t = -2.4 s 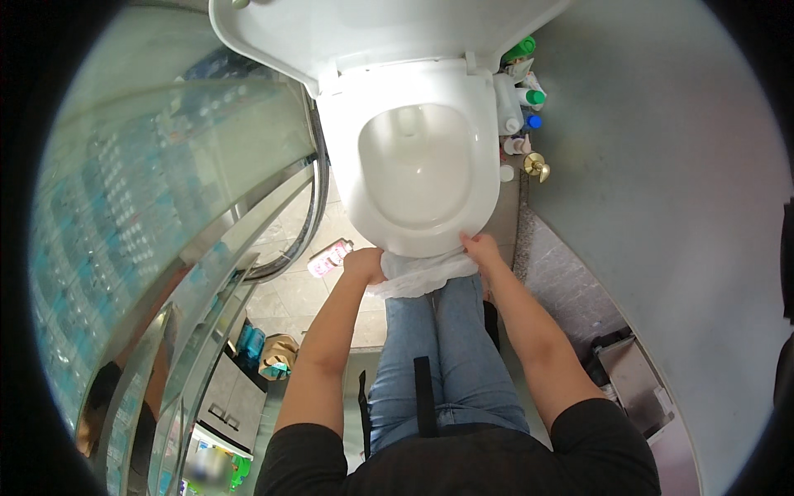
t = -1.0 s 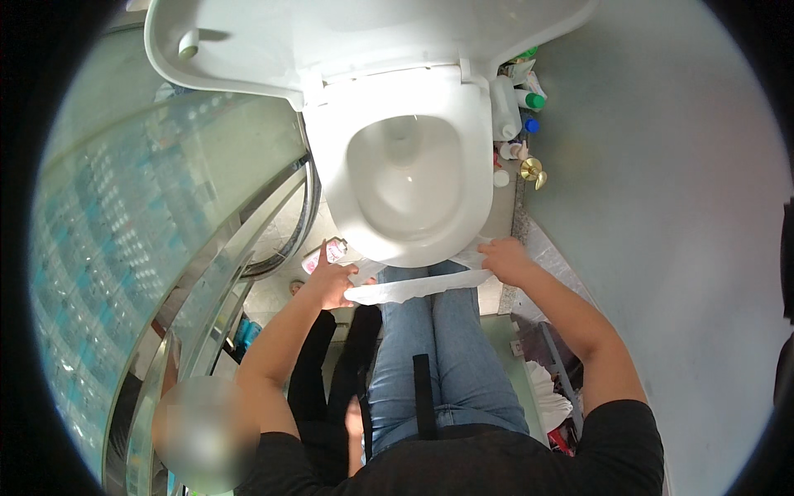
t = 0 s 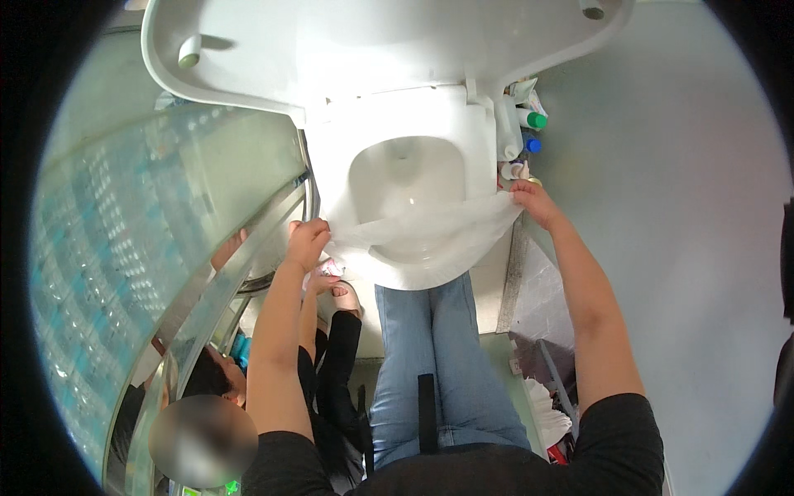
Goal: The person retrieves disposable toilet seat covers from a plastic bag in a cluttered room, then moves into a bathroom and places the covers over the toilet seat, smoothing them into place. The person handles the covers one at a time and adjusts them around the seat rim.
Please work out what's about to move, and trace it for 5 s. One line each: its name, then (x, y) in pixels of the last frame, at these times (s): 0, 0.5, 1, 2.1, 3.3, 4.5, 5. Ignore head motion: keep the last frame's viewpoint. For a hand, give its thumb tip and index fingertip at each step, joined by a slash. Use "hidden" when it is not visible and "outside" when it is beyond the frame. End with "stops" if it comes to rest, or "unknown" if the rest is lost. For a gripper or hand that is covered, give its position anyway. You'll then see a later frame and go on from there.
white disposable toilet seat cover: (422, 238) (416, 214) (413, 206) (408, 216) (412, 217) (432, 224) (417, 213)
white toilet seat: (407, 192) (410, 188) (411, 192) (409, 208) (415, 215) stops
left hand: (326, 236)/(325, 234) (323, 191)/(316, 200) (320, 163)/(305, 141) (307, 145)/(313, 139) (309, 143)/(318, 147) (348, 200)/(334, 187) (340, 140)/(335, 146)
right hand: (512, 197)/(510, 198) (497, 150)/(503, 158) (497, 135)/(499, 122) (490, 131)/(496, 119) (498, 133)/(502, 131) (496, 115)/(497, 117) (481, 114)/(475, 120)

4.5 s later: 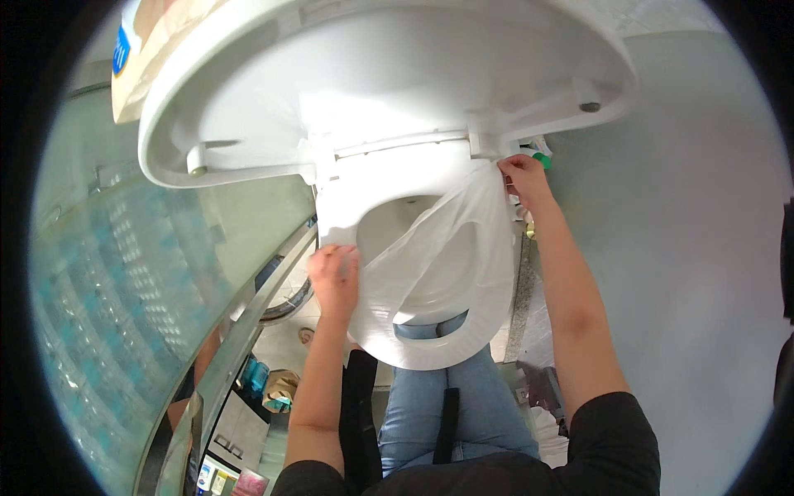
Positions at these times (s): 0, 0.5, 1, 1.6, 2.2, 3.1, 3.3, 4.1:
white disposable toilet seat cover: (437, 275) (422, 264) (417, 268) (418, 275) (417, 266) (428, 279) (432, 277) (462, 263)
left hand: (357, 253)/(343, 241) (348, 194)/(344, 200) (350, 186)/(338, 194) (356, 229)/(345, 243) (321, 206)/(320, 216) (344, 309)/(359, 304) (349, 310)/(354, 306) (403, 335)/(403, 333)
right hand: (498, 162)/(499, 164) (484, 161)/(478, 167) (439, 278)/(446, 273) (411, 345)/(412, 341) (393, 336)/(411, 326) (375, 256)/(373, 262) (382, 295)/(391, 295) (502, 324)/(510, 321)

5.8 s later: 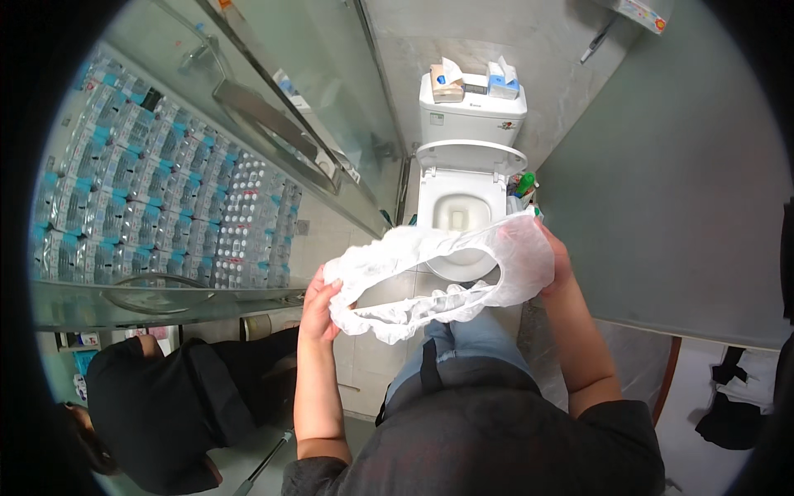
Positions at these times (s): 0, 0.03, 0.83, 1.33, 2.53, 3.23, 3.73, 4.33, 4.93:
white disposable toilet seat cover: (434, 270) (434, 273) (381, 287) (407, 290) (459, 255) (436, 272) (359, 276) (394, 301) (373, 290)
left hand: (339, 281)/(343, 263) (338, 279)/(341, 264) (345, 263)/(356, 249) (325, 280)/(335, 257) (424, 296)/(404, 266) (343, 271)/(380, 265) (249, 293)/(256, 266) (226, 324)/(250, 295) (234, 309)/(258, 267)
right hand: (537, 219)/(506, 220) (537, 220)/(507, 220) (440, 306)/(442, 285) (470, 254)/(439, 255) (494, 275)/(456, 236) (491, 235)/(508, 215) (463, 271)/(460, 235) (543, 257)/(536, 249) (490, 265)/(492, 264)

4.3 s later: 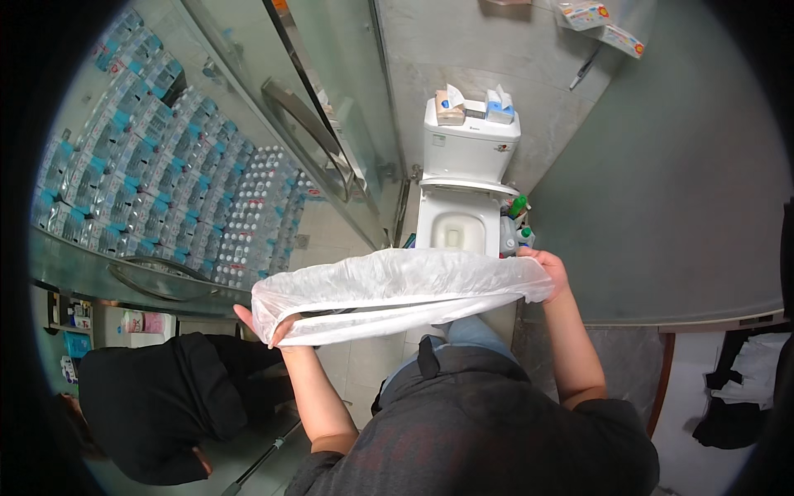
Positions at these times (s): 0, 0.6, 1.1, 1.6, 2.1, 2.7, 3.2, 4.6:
white disposable toilet seat cover: (399, 291) (381, 282) (382, 280) (441, 289) (449, 286) (398, 353) (368, 371) (393, 330)
white toilet seat: (458, 227) (458, 227) (458, 227) (458, 227) hidden hidden hidden (459, 244)
white toilet lid: (469, 186) (469, 186) (469, 186) (469, 186) (469, 186) (469, 186) (450, 186) (468, 153)
left hand: (235, 310)/(264, 282) (247, 293)/(275, 254) (254, 302)/(293, 272) (376, 367)/(355, 365) (377, 358)/(365, 341) (380, 345)/(383, 358) (365, 369)/(371, 376) (386, 328)/(391, 336)
right hand: (532, 259)/(526, 252) (485, 266)/(487, 266) (500, 247)/(497, 244) (540, 212)/(518, 215) (539, 217)/(506, 207) (477, 319)/(471, 315) (484, 273)/(477, 290) (499, 267)/(499, 276)

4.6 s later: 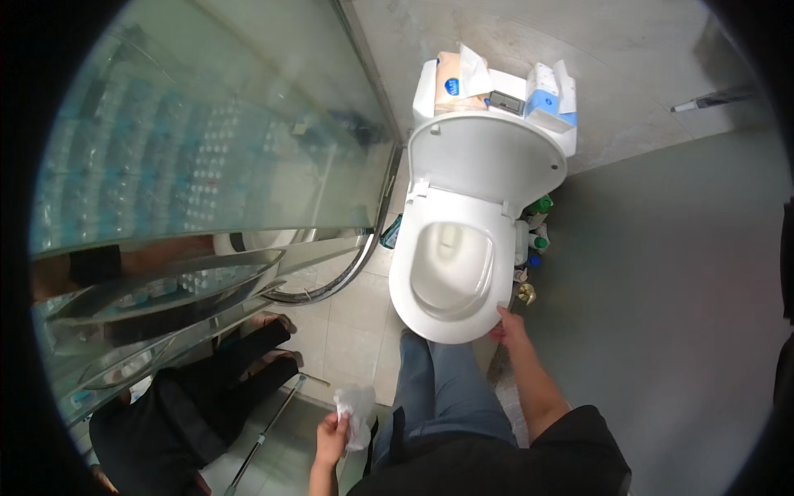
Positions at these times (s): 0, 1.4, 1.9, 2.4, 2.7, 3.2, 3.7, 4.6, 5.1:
white disposable toilet seat cover: (355, 415) (430, 379) (422, 385) (455, 298) (477, 259) (485, 184) (485, 185) (476, 199) (468, 204)
white toilet seat: (453, 267) (506, 172) (506, 172) (506, 172) (506, 172) (507, 163) (500, 172) (487, 190) (481, 189)
left hand: (347, 415)/(353, 420) (376, 418)/(370, 406) (282, 407)/(279, 376) (316, 241)/(324, 248) (379, 228)/(372, 233) (409, 151)/(413, 126) (419, 157)/(425, 152) (400, 165)/(412, 161) (388, 164)/(403, 163)
right hand: (497, 306)/(495, 311) (416, 341)/(416, 354) (531, 377)/(539, 363) (581, 287)/(579, 289) (571, 259)/(570, 255) (564, 183)/(568, 171) (560, 185)/(556, 185) (557, 195)/(553, 197) (553, 202)/(544, 199)

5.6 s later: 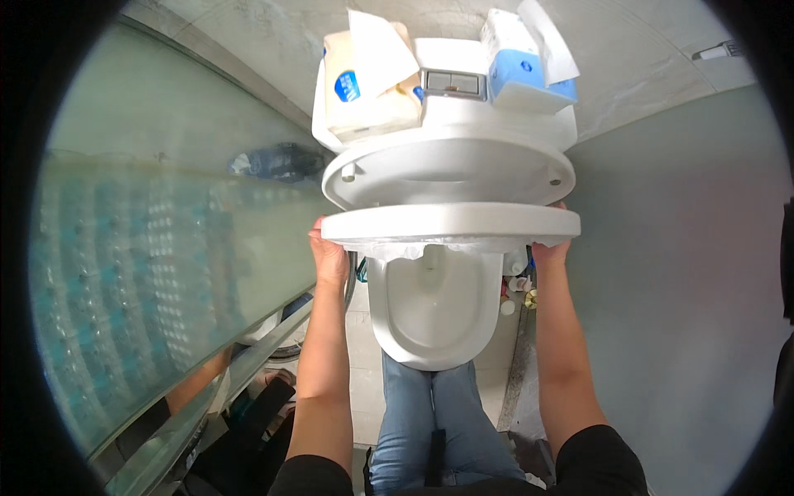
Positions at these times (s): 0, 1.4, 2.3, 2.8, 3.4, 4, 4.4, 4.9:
white disposable toilet seat cover: (449, 233) (451, 258) (450, 222) (452, 179) (460, 168) (457, 164) (459, 173) (467, 179)
white toilet seat: (450, 227) (450, 249) (450, 204) (451, 189) stops
left hand: (320, 219)/(337, 220) (334, 234)/(337, 237) (338, 227)/(336, 223) (333, 226)/(341, 218) (367, 228)/(375, 222) (379, 225)/(381, 227) (374, 231)/(367, 233) (377, 231)/(369, 227)
right hand: (562, 205)/(553, 204) (545, 227)/(550, 235) (525, 252)/(507, 246) (516, 225)/(510, 220) (517, 226)/(510, 228) (509, 229)/(503, 228) (499, 232)/(501, 230) (500, 231)/(513, 226)

